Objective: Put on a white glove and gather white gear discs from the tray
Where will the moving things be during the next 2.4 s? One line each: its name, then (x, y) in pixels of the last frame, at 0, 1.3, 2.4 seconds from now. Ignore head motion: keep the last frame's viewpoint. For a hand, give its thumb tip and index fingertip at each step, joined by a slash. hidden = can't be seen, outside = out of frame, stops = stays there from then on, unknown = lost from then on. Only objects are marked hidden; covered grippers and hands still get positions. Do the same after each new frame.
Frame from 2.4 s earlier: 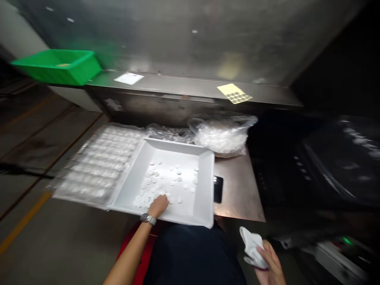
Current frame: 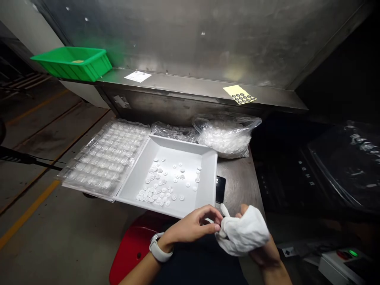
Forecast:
white glove: (243, 231) (235, 212) (215, 214)
left hand: (222, 226)/(225, 218) (207, 206)/(207, 207) (207, 215)/(205, 217)
right hand: (246, 212)/(242, 219) (252, 202)/(239, 200) (211, 236)/(203, 229)

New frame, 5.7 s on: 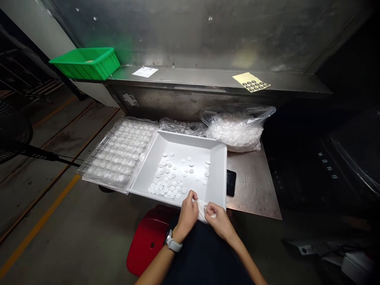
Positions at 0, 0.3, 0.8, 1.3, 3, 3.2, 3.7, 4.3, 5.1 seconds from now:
white glove: (202, 211) (208, 207) (244, 228) (242, 247) hidden (256, 255) (270, 230) (266, 214) (250, 215)
left hand: (201, 197)/(199, 196) (206, 198)/(205, 194) (242, 236)/(242, 220) (248, 256)/(242, 256) (243, 248)/(243, 238) (240, 246)/(238, 238) (257, 216)/(258, 220) (232, 209)/(233, 212) (226, 198)/(236, 204)

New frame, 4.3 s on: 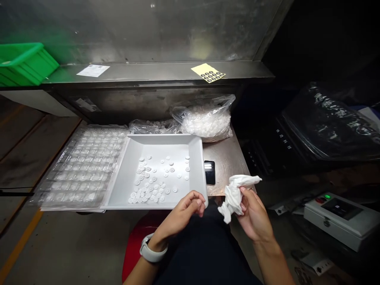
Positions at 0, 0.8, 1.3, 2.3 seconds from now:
white glove: (235, 195) (221, 200) (218, 202) (205, 199)
left hand: (204, 200)/(207, 202) (198, 191)/(209, 194) (203, 199)/(206, 192) (190, 191)/(194, 184)
right hand: (238, 186)/(236, 190) (236, 188)/(227, 183) (223, 202)/(232, 206) (213, 215)/(208, 219)

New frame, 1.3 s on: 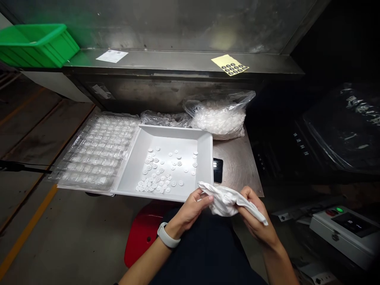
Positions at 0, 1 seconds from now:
white glove: (229, 201) (216, 196)
left hand: (214, 196)/(216, 189) (200, 186)/(204, 180)
right hand: (235, 202)/(243, 206) (223, 213)/(218, 216)

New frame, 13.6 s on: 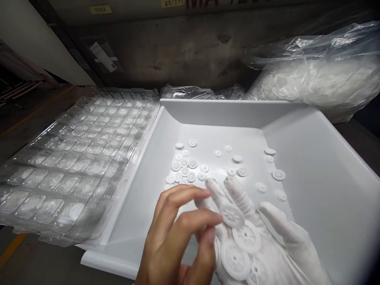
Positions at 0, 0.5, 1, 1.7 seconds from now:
handful of white gear discs: hidden (245, 248) (235, 246) (245, 237)
left hand: (199, 222)/(217, 221) (212, 226)/(240, 229) (208, 216)/(207, 224) (213, 233)/(219, 229)

